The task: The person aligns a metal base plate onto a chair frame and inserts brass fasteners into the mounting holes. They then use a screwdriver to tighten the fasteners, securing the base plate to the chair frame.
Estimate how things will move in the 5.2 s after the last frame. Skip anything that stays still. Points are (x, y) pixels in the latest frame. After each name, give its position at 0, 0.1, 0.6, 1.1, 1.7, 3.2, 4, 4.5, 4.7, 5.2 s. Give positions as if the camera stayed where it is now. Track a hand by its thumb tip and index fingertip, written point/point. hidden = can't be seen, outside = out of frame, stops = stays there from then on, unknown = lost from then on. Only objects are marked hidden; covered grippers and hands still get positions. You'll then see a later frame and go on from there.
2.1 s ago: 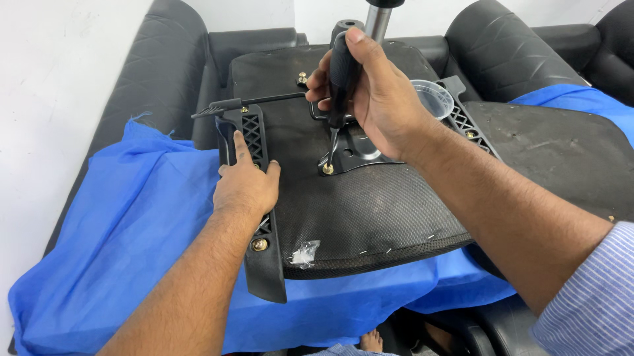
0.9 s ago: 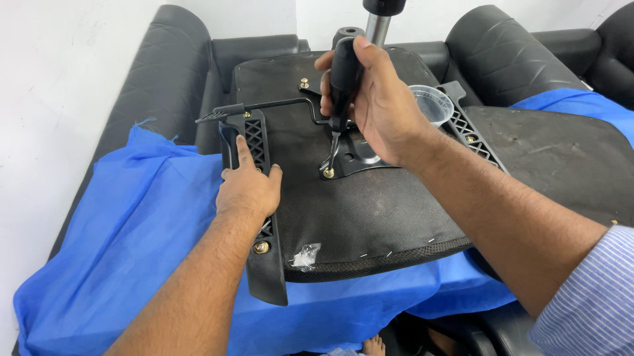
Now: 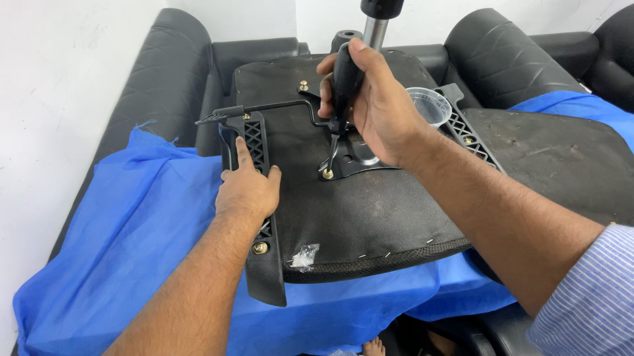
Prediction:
right hand: (363, 44)/(324, 74) (369, 42)/(323, 74) (357, 48)/(326, 70) (375, 46)/(339, 72) (370, 43)/(337, 69) (360, 44)/(328, 72) (366, 45)/(332, 77) (367, 46)/(332, 78) (377, 44)/(327, 72) (373, 48)/(329, 73)

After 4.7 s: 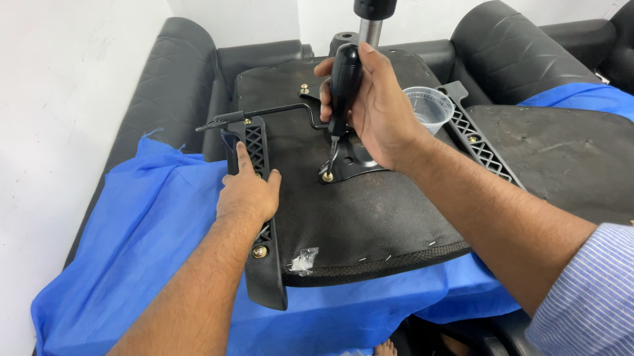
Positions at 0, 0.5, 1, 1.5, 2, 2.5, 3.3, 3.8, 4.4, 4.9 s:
right hand: (366, 47)/(320, 76) (363, 50)/(322, 77) (369, 49)/(324, 79) (356, 54)/(319, 80) (332, 71)/(323, 80) (337, 79)/(325, 71) (348, 60)/(328, 69) (345, 60)/(326, 68) (339, 70)/(325, 62) (326, 77)/(328, 74)

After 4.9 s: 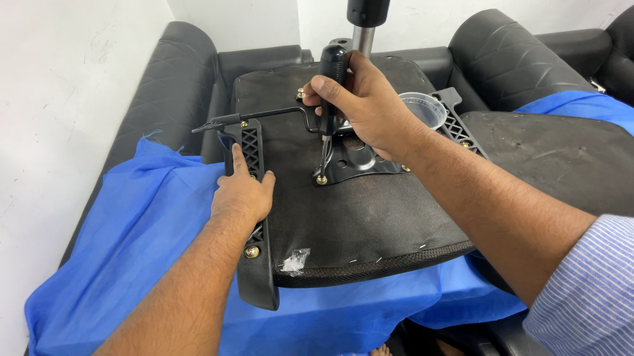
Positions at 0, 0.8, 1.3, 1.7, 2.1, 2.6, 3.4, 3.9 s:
right hand: (319, 77)/(321, 74) (352, 44)/(316, 63) (353, 41)/(316, 70) (344, 45)/(318, 73) (348, 42)/(315, 70) (339, 48)/(315, 66) (336, 49)/(319, 66) (350, 49)/(318, 70)

